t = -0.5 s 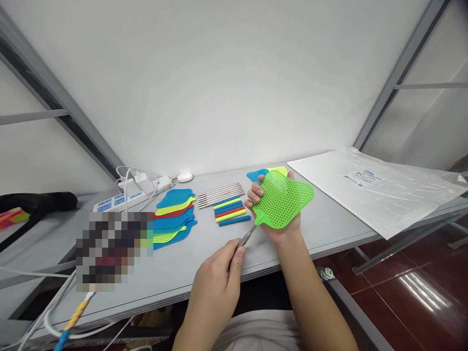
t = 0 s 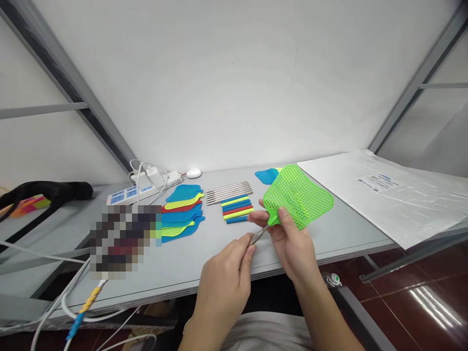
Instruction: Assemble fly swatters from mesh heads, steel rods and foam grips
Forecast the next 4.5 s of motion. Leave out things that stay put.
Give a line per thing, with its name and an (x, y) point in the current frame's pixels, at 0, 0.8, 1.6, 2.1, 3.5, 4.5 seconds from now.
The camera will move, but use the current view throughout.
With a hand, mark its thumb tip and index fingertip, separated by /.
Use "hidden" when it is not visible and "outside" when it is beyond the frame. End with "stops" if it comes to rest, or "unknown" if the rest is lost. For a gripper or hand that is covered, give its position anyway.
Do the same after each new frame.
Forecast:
green fly swatter: (279, 213) (300, 222) (287, 239) (285, 244) (303, 235) (296, 243)
left hand: (251, 250)/(255, 241) (274, 255)/(287, 249) (226, 240)/(246, 249) (195, 242)/(216, 246) (201, 245)/(215, 247) (168, 250)/(192, 245)
right hand: (285, 208)/(266, 203) (304, 214)/(287, 208) (289, 232)/(273, 227) unknown

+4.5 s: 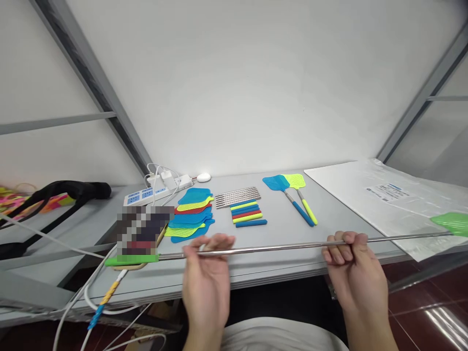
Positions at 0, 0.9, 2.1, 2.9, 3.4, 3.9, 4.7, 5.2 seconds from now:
green fly swatter: (307, 246) (289, 245) (282, 248) (265, 249) (292, 233) (298, 233) (355, 223) (311, 172)
left hand: (187, 247)/(208, 243) (190, 244)/(210, 246) (219, 248)/(230, 249) (234, 247)/(246, 250) (152, 235)/(176, 226) (192, 244)/(211, 240) (280, 258)/(283, 247) (309, 255)/(314, 244)
right hand: (356, 232)/(347, 243) (347, 235)/(339, 243) (339, 234)/(312, 224) (317, 243)/(299, 230) (355, 230)/(340, 222) (326, 229)/(307, 217) (313, 229)/(309, 236) (311, 216)/(306, 208)

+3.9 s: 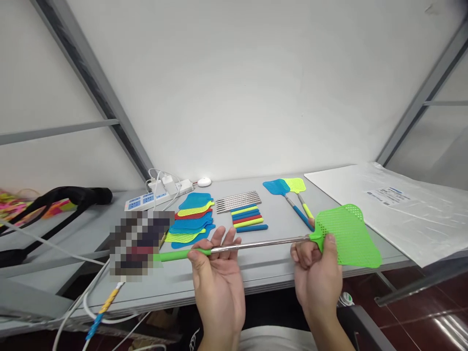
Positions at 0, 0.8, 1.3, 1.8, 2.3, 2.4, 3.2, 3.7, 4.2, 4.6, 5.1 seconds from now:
green fly swatter: (300, 239) (356, 229) (312, 176) (293, 187) (289, 190) (289, 190) (284, 193) stops
telescopic steel rod: hidden hidden hidden hidden hidden hidden (234, 197) (236, 181) (329, 188) (304, 222) (292, 220)
blue foam grip: (252, 228) (252, 228) (252, 228) (252, 228) (252, 228) (252, 228) (250, 231) (253, 240) (254, 238) (262, 259) (253, 246)
yellow foam grip: (248, 222) (248, 222) (248, 222) (248, 222) (248, 222) (248, 222) (248, 222) (248, 231) (239, 232) stops
left hand: (193, 250)/(212, 246) (282, 264)/(284, 253) (311, 262)/(315, 250) (254, 240)/(258, 235) (251, 236)/(254, 236) (251, 237)/(254, 237) (252, 242)/(254, 236) (255, 246)/(254, 238) (248, 240)/(251, 242) (267, 248)/(262, 257) (256, 246)/(262, 251)
right hand: (328, 235)/(309, 222) (314, 234)/(311, 242) (312, 222)/(307, 213) (304, 198)/(304, 199) (300, 202)/(300, 203) (301, 203)/(300, 203) (231, 194)/(231, 190) (234, 181)/(236, 178) (316, 194)/(321, 190) (298, 224)/(301, 222) (294, 219)/(292, 216)

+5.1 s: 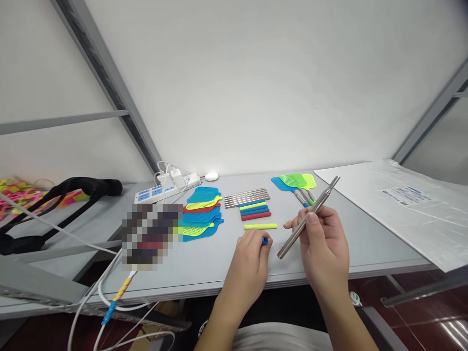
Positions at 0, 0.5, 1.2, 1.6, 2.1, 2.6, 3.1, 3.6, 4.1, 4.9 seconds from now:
telescopic steel rod: (309, 216) (316, 218) (265, 217) (260, 226) (250, 227) (262, 225) (275, 222) (289, 220) (270, 252) (259, 268)
blue foam grip: (265, 242) (261, 239) (253, 240) (252, 242) (248, 240) (250, 238) (252, 236) (255, 234) (227, 260) (229, 270)
left hand: (268, 242)/(273, 247) (265, 239)/(272, 243) (263, 235)/(267, 245) (267, 237)/(270, 240) (260, 236)/(268, 237) (259, 240)/(265, 226) (261, 238)/(265, 224) (234, 242)/(244, 235) (201, 260)/(214, 258) (174, 229)/(237, 228)
right hand: (311, 216)/(308, 213) (301, 225)/(308, 221) (262, 231)/(259, 221) (265, 187)/(256, 205) (243, 188)/(241, 205) (231, 199)/(230, 213) (234, 198)/(233, 212) (328, 189)/(322, 198) (284, 253)/(281, 247) (259, 271)/(256, 276)

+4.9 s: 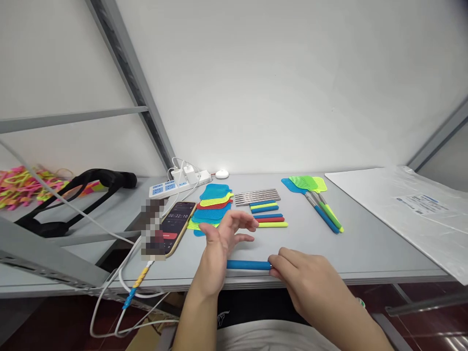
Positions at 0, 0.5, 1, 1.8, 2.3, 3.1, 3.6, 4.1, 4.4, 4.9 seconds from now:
telescopic steel rod: (273, 265) (248, 248) (206, 216) (233, 187) (287, 153) (298, 202) (296, 203) (294, 204) (294, 204) (297, 207)
blue foam grip: (248, 265) (224, 250) hidden hidden hidden hidden hidden hidden hidden (291, 231)
blue mesh swatter head: (216, 191) (216, 191) (213, 186) (231, 156) (263, 162) (316, 171) (315, 172) (309, 173) (307, 175) (309, 177)
left hand: (201, 222)/(255, 225) (177, 215)/(224, 217) (211, 224)/(217, 230) (227, 194)/(237, 211) (291, 159)/(293, 171) (301, 203)/(301, 221) (298, 205)/(299, 222) (295, 207)/(299, 221) (297, 204)/(298, 221) (297, 206)/(302, 224)
right hand: (274, 268)/(270, 273) (244, 250)/(241, 250) (213, 188)/(211, 178) (231, 152)/(235, 157) unknown

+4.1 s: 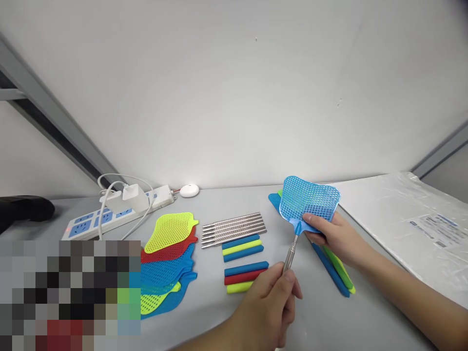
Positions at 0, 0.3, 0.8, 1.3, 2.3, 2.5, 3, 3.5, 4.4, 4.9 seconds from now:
telescopic steel rod: (289, 259) (288, 263) (292, 267) (301, 254) (292, 247) (284, 224) (280, 204) (304, 218) (298, 211) (300, 216)
blue foam grip: hidden hidden (284, 326) (260, 329) (196, 338) (129, 318) (123, 258) (155, 270) (146, 232) (138, 245)
blue mesh swatter head: (309, 203) (309, 208) (312, 211) (335, 191) (368, 189) (397, 169) (431, 163) (425, 167) hidden hidden
left hand: (291, 269)/(296, 293) (294, 269)/(295, 295) (294, 271)/(302, 301) (287, 262)/(295, 294) (277, 257)/(266, 289) (252, 249)/(238, 267) (219, 227)/(200, 245) (263, 251)/(245, 231) (224, 214)/(210, 230) (219, 217)/(208, 232)
right hand: (304, 214)/(317, 231) (300, 221)/(311, 235) (290, 242)/(306, 262) unknown

